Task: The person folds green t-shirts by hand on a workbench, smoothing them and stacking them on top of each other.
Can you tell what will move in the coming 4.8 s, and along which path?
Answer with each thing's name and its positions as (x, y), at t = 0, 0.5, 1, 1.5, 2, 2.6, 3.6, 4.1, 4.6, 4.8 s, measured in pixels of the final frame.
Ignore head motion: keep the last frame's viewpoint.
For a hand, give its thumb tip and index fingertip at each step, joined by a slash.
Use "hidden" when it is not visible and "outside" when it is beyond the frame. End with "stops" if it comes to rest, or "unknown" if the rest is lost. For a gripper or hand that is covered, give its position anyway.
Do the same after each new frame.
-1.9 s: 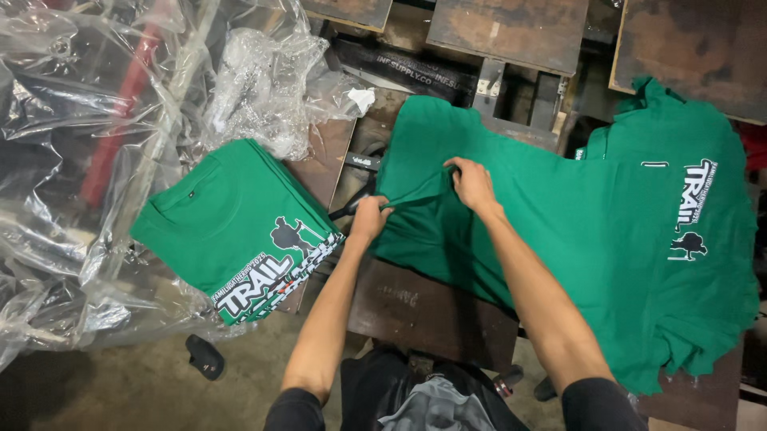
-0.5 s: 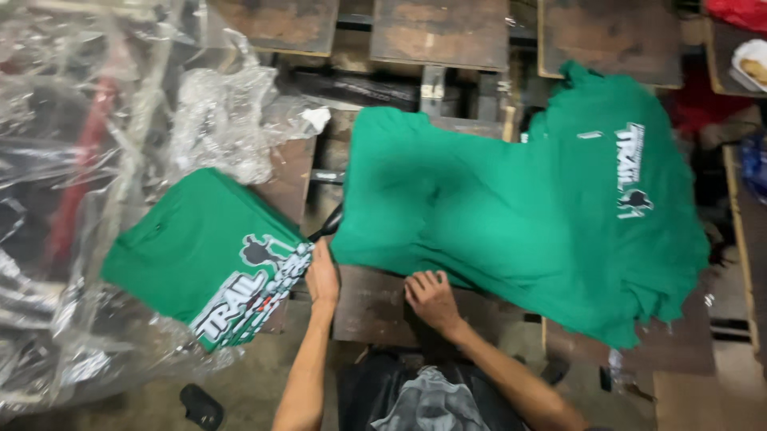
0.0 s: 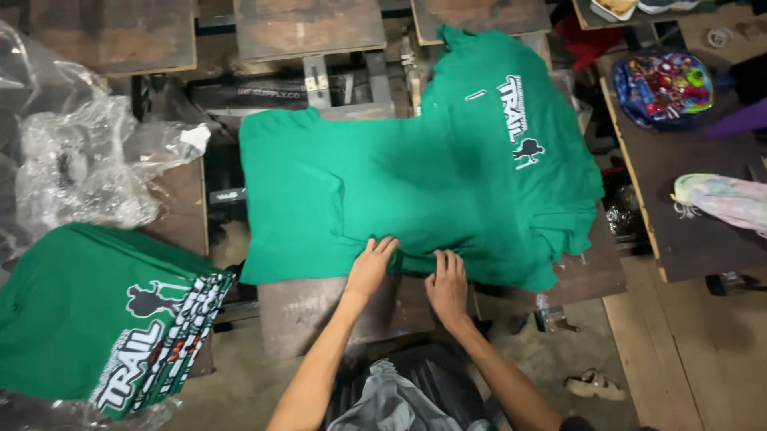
green t-shirt: (383, 198) (392, 194) (392, 184) (390, 182) (385, 181) (369, 181) (376, 188) stops
left hand: (380, 258)/(399, 241) (389, 251)/(392, 251) (373, 231)/(372, 227) (369, 213)/(368, 203) (299, 207)/(272, 181) (269, 193)/(249, 178) (245, 271)/(235, 265) (236, 283)/(231, 277) (241, 279)/(229, 281) (243, 280)/(230, 282)
right hand: (436, 277)/(437, 252) (491, 285)/(492, 265) (527, 213)/(520, 203) (526, 202)/(533, 186) (337, 199)/(346, 186) (303, 169)/(305, 152) (324, 270)/(323, 269) (326, 274)/(325, 273) (334, 276)/(330, 267) (346, 270)/(344, 258)

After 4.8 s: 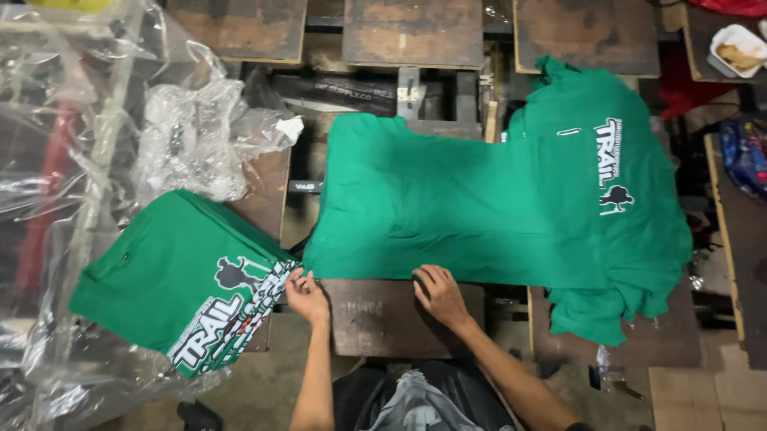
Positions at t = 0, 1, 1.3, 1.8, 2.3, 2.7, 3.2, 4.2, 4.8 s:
green t-shirt: (453, 206) (461, 203) (464, 199) (453, 200) (454, 208) (454, 205) (453, 209) (460, 206) (470, 198)
left hand: (311, 270)/(299, 269) (342, 216)/(350, 198) (347, 172)/(359, 146) (347, 175)/(349, 169) (321, 251)/(332, 240) (333, 234)/(340, 218) (341, 209)/(342, 207) (365, 217)/(360, 213) (359, 106)/(341, 126)
right hand: (416, 282)/(416, 269) (393, 195)/(397, 177) (392, 187)/(396, 170) (387, 194)/(388, 181) (393, 258)/(384, 247) (395, 238)/(396, 236) (399, 225)/(405, 226) (375, 240)/(380, 224) (409, 138)/(414, 129)

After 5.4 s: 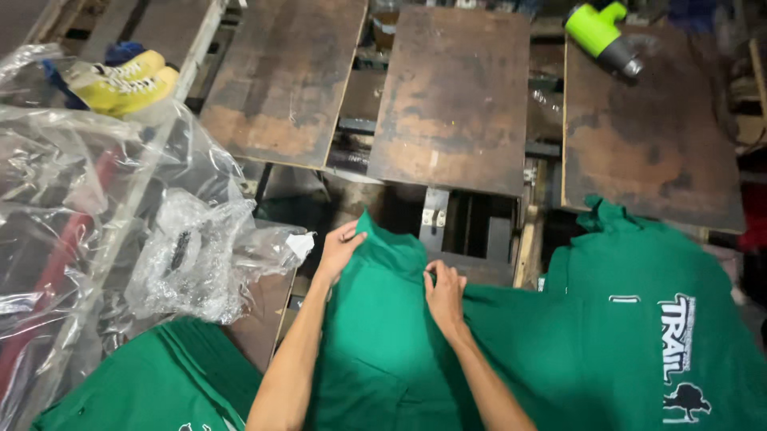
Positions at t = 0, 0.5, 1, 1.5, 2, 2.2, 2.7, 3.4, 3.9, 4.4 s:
green t-shirt: (491, 357) (491, 367) (484, 379) (485, 403) (487, 404) (486, 405) (485, 399) (472, 396) (471, 388) (489, 397)
left hand: (366, 235)/(366, 221) (359, 257)/(357, 245) (355, 277)/(353, 275) (336, 338)/(332, 340) (331, 382)/(334, 378) (311, 324)/(316, 328) (329, 294)/(329, 291) (457, 370)/(467, 360) (523, 356)/(524, 338) (531, 335)/(532, 326)
right hand: (425, 274)/(428, 271) (424, 284)/(426, 276) (423, 303)/(425, 296) (418, 352)/(418, 345) (422, 373)/(417, 363) (410, 363)/(408, 357) (389, 351)/(388, 338) (544, 370)/(541, 360) (638, 341)/(651, 351) (657, 351)/(659, 354)

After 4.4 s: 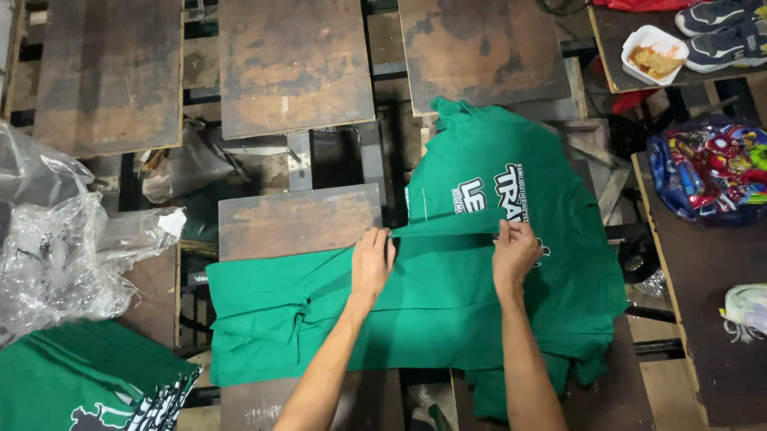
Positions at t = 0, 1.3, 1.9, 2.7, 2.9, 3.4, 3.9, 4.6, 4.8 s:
green t-shirt: (366, 305) (368, 314) (368, 313) (369, 311) (355, 313) (364, 317) (342, 323) stops
left hand: (390, 241)/(390, 233) (307, 315)/(294, 293) (301, 301)/(297, 302) (303, 262)/(304, 257) (282, 269)/(273, 256) (237, 314)/(232, 315) (235, 367)/(228, 361) (242, 383)/(245, 379) (237, 378)/(237, 372)
right hand: (500, 223)/(503, 225) (498, 299)/(511, 291) (508, 289)/(509, 282) (494, 242)/(493, 241) (483, 248)/(488, 244) (280, 347)/(290, 323) (295, 346)/(290, 340) (311, 360)/(304, 354) (318, 353)/(301, 345)

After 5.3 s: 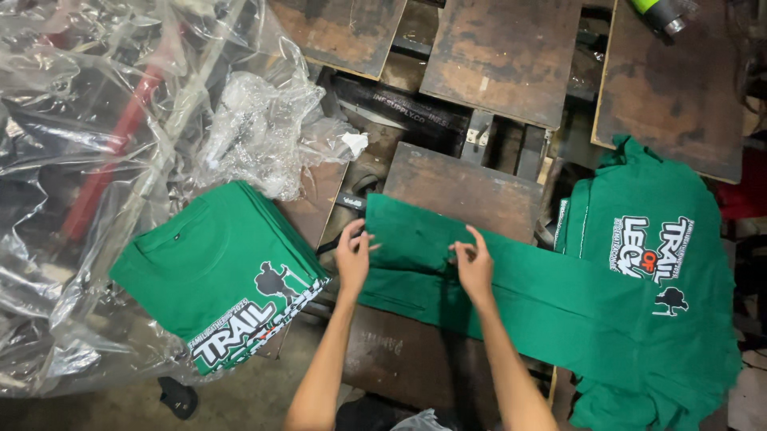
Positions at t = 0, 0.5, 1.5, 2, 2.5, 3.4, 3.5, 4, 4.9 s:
green t-shirt: (503, 291) (502, 291) (497, 287) (496, 284) (505, 295) (519, 297) (511, 300) (541, 300) (508, 291)
left hand: (365, 234)/(363, 223) (365, 257)/(362, 245) (371, 188)/(366, 181) (403, 249)/(401, 224) (447, 289)/(456, 259) (614, 295)/(645, 275) (616, 299)/(629, 291) (625, 289)/(646, 289) (552, 263)/(565, 257)
right hand: (457, 245)/(465, 228) (440, 264)/(443, 268) (456, 214)/(454, 211) (431, 260)/(443, 238) (491, 331)/(499, 316) (628, 367)/(638, 373) (616, 365)/(626, 375) (653, 370)/(664, 379) (553, 358)/(566, 349)

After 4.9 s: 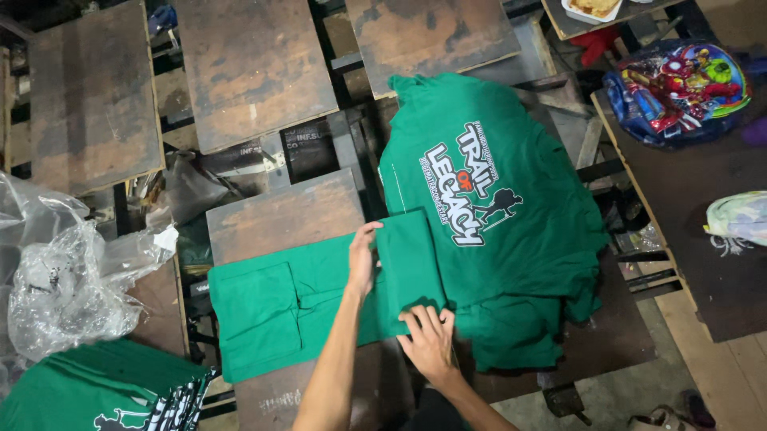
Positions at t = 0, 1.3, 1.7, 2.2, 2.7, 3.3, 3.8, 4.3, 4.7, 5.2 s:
green t-shirt: (330, 297) (324, 296) (323, 296) (323, 297) (320, 298) (285, 309) (265, 316) (257, 320) (258, 314) (235, 324)
left hand: (373, 239)/(380, 227) (450, 340)/(463, 319) (448, 334)/(448, 327) (445, 336)/(445, 332) (443, 332)/(450, 315) (384, 338)/(381, 331) (251, 363)/(249, 359) (227, 370)/(226, 370) (244, 354)/(244, 371) (217, 355)/(195, 367)
right hand: (401, 333)/(401, 321) (413, 218)/(415, 215) (411, 221)/(410, 220) (418, 216)/(421, 220) (419, 217)/(411, 220) (369, 222)/(354, 224) (230, 272)/(228, 270) (200, 283)/(199, 280) (209, 313)/(200, 306) (223, 355)/(210, 339)

